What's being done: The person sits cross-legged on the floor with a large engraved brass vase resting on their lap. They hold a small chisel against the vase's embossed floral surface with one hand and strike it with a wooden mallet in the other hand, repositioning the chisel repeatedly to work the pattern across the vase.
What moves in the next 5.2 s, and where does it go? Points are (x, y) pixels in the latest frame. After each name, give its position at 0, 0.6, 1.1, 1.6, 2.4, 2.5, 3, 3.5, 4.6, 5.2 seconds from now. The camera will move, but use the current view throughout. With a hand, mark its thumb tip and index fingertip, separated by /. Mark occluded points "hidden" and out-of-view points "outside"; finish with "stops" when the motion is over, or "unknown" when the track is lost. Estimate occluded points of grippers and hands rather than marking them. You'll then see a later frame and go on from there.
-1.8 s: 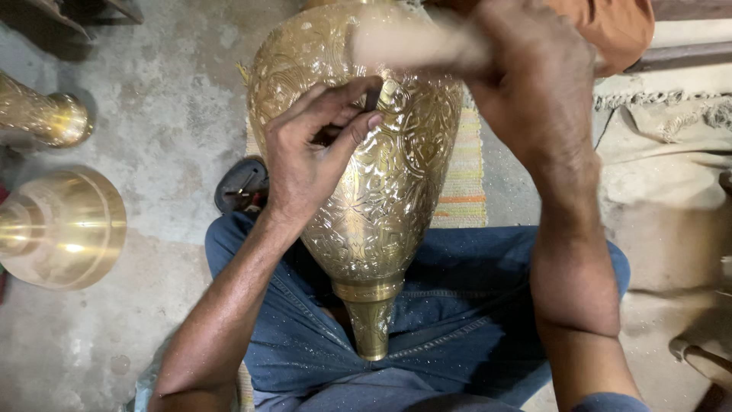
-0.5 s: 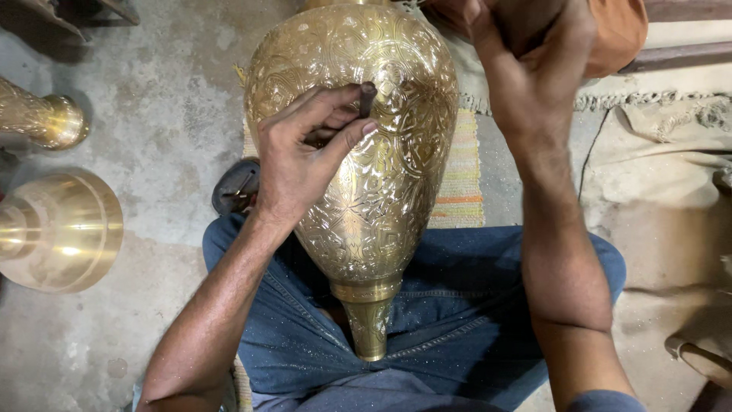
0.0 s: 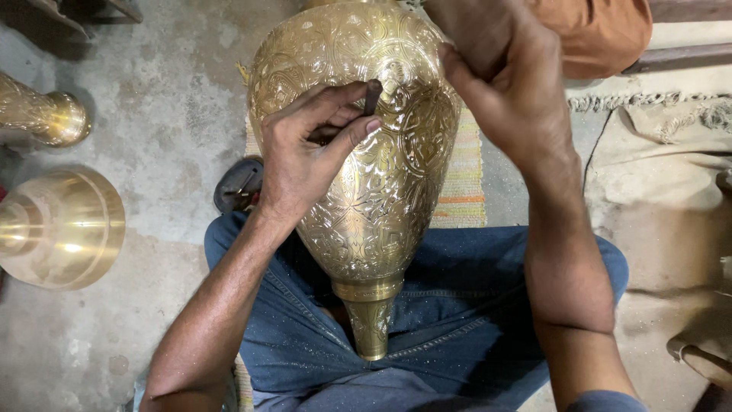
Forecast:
small dark metal chisel: (372, 100) (371, 104) (358, 106) (356, 109) (359, 103) (358, 110) (360, 99) stops
wooden stick mallet: (478, 30) (439, 68) (435, 64) (450, 72) (443, 27) (439, 71) (486, 31) (485, 31) (445, 51) (433, 72)
left hand: (370, 126)/(361, 93) (373, 129)/(362, 96) (358, 125)/(347, 101) (361, 126)/(348, 95) (361, 127)/(346, 96) (364, 128)/(348, 104) (362, 124)/(352, 94) stops
right hand: (442, 55)/(465, 21) (443, 66)/(455, 42) (449, 74)/(458, 38) (470, 68)/(472, 43) (455, 64)/(461, 1) (454, 71)/(458, 40) (448, 59)/(472, 44) (436, 64)/(455, 35) (470, 55)/(476, 36) (467, 42)/(481, 8)

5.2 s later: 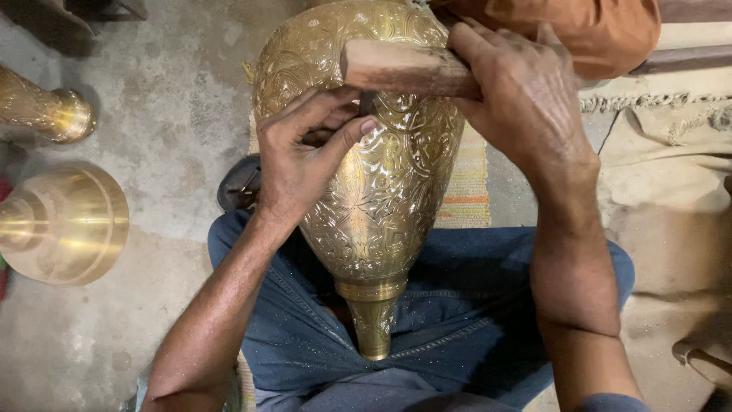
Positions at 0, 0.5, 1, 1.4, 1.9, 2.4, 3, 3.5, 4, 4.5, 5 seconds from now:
small dark metal chisel: (367, 103) (368, 108) (361, 107) (365, 107) (368, 102) (279, 83) (374, 77) stops
wooden stick mallet: (440, 71) (442, 72) (443, 68) (523, 28) (443, 40) (470, 24) (464, 35) (478, 22) (491, 19) (497, 24) (491, 24)
left hand: (368, 126)/(358, 96) (370, 127)/(360, 101) (364, 125)/(355, 104) (369, 130)/(359, 99) (370, 127)/(360, 94) (292, 91)/(264, 57) (377, 100)/(365, 67) (377, 104)/(369, 70) stops
right hand: (475, 41)/(490, 7) (460, 80)/(470, 52) (450, 66)/(472, 44) (468, 39)/outside (448, 74)/(466, 55) (502, 45)/(506, 16) (478, 51)/(492, 22) (499, 49)/outside (482, 32)/outside (468, 47)/outside (468, 48)/(491, 31)

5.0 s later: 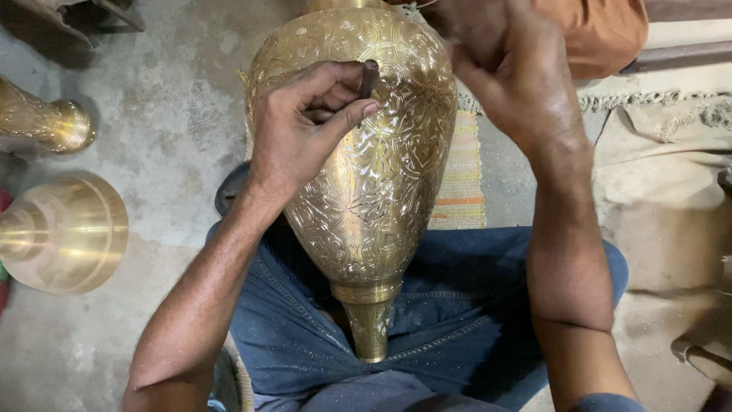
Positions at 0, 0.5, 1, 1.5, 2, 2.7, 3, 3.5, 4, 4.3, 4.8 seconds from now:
wooden stick mallet: (478, 27) (446, 58) (445, 56) (452, 50) (459, 26) (455, 29) (442, 51) (452, 54) (447, 55) (451, 57) (451, 49)
left hand: (370, 108)/(362, 78) (371, 109)/(361, 78) (370, 107)/(362, 77) (367, 106)/(361, 69) (369, 108)/(360, 75) (364, 99)/(352, 66) (367, 99)/(354, 69) stops
right hand: (456, 52)/(479, 34) (461, 75)/(469, 35) (459, 68)/(472, 42) (466, 55)/(467, 14) (474, 54)/(475, 19) (467, 55)/(470, 1) (458, 62)/(476, 39) (469, 72)/(476, 43) (468, 72)/(467, 36) (475, 67)/(475, 37) (471, 62)/(471, 29)

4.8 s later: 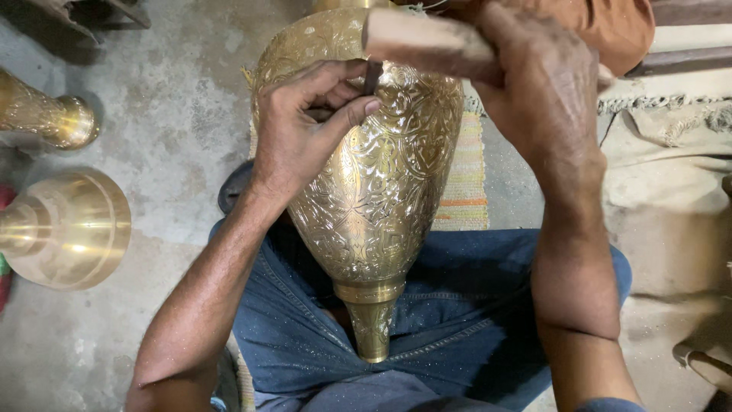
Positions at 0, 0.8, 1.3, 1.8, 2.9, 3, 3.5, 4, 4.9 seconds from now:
small dark metal chisel: (372, 80) (369, 81) (368, 83) (366, 86) (364, 91) (363, 89) (361, 90) (356, 89) (357, 87)
wooden stick mallet: (457, 50) (479, 35) (444, 39) (445, 58) (445, 66) (450, 41) (446, 62) (446, 62) (543, 20)
left hand: (372, 103)/(363, 70) (370, 108)/(360, 72) (373, 108)/(367, 71) (367, 110)/(361, 76) (367, 113)/(357, 82) (365, 113)/(355, 81) (364, 109)/(355, 75) (358, 101)/(350, 75) (360, 112)/(350, 77)
right hand: (477, 63)/(479, 30) (449, 60)/(471, 36) (480, 69)/(481, 47) (461, 70)/(480, 42) (454, 80)/(469, 49) (461, 61)/(468, 17) (465, 62)/(485, 54) (460, 79)/(481, 54) (496, 32)/(528, 20)

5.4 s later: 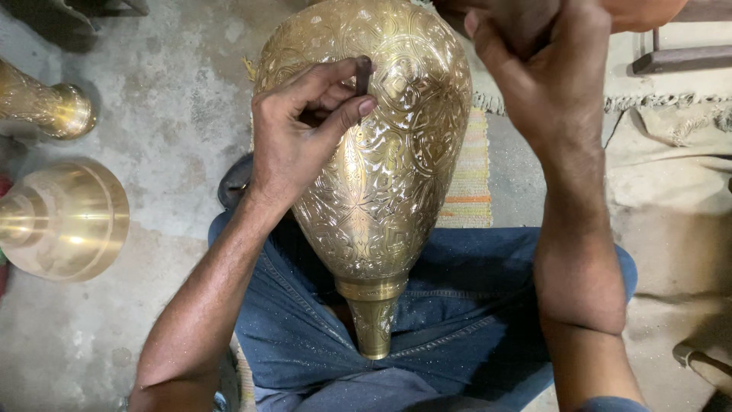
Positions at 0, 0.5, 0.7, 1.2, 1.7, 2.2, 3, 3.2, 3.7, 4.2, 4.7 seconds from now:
small dark metal chisel: (363, 79) (362, 78) (362, 80) (362, 82) (361, 87) (360, 90) (359, 90) (356, 92) (363, 94) stops
wooden stick mallet: (526, 23) (492, 27) (470, 23) (490, 27) (450, 61) (449, 62) (446, 30) (444, 31) (463, 36) (452, 32) (443, 67)
left hand: (365, 107)/(355, 70) (365, 105)/(354, 69) (366, 108)/(355, 71) (367, 110)/(355, 73) (366, 110)/(356, 73) (364, 110)/(355, 75) (364, 115)/(353, 80) (363, 117)/(350, 84) (366, 119)/(357, 87) stops
right hand: (467, 17)/(489, 4) (472, 45)/(496, 0) (472, 54)/(485, 14) (456, 47)/outside (466, 70)/(484, 45) (464, 69)/(484, 46) (466, 70)/(476, 45) (465, 67)/(479, 24) (484, 44)/(498, 15) (457, 69)/(475, 34) (459, 55)/outside

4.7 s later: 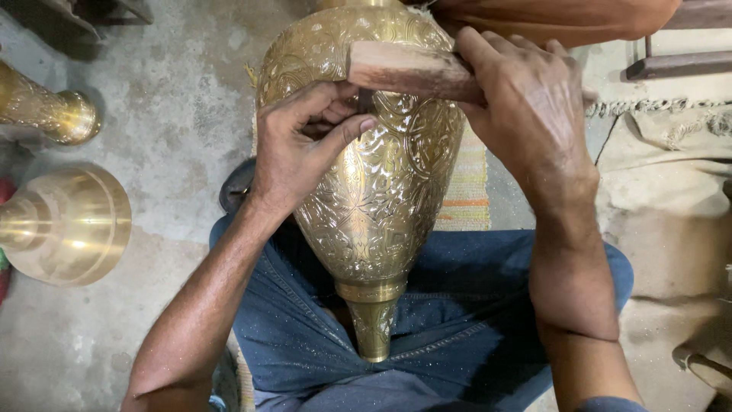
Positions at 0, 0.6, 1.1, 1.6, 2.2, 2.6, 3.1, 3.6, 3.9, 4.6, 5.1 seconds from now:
small dark metal chisel: (365, 101) (363, 95) (364, 96) (364, 96) (365, 99) (365, 109) (367, 100) (365, 99) (367, 98) (369, 94) (385, 82)
wooden stick mallet: (440, 73) (474, 41) (470, 40) (459, 39) (439, 60) (438, 76) (443, 74) (445, 68) (448, 54) (447, 50) (452, 48)
left hand: (368, 123)/(357, 95) (364, 122)/(354, 90) (364, 121)/(354, 91) (365, 122)/(357, 88) (367, 123)/(360, 90) (367, 126)/(357, 110) (368, 126)/(361, 98) (363, 122)/(355, 91) (366, 123)/(360, 92) (369, 119)/(362, 87) (382, 101)/(380, 70)
right hand: (455, 61)/outside (442, 74)/(461, 34) (451, 67)/(464, 23) (462, 74)/(469, 16) (457, 67)/(472, 53) (461, 55)/(467, 3) (454, 84)/(464, 58) (456, 76)/(468, 40) (451, 69)/(467, 40) (456, 65)/(470, 44) (464, 68)/(472, 34)

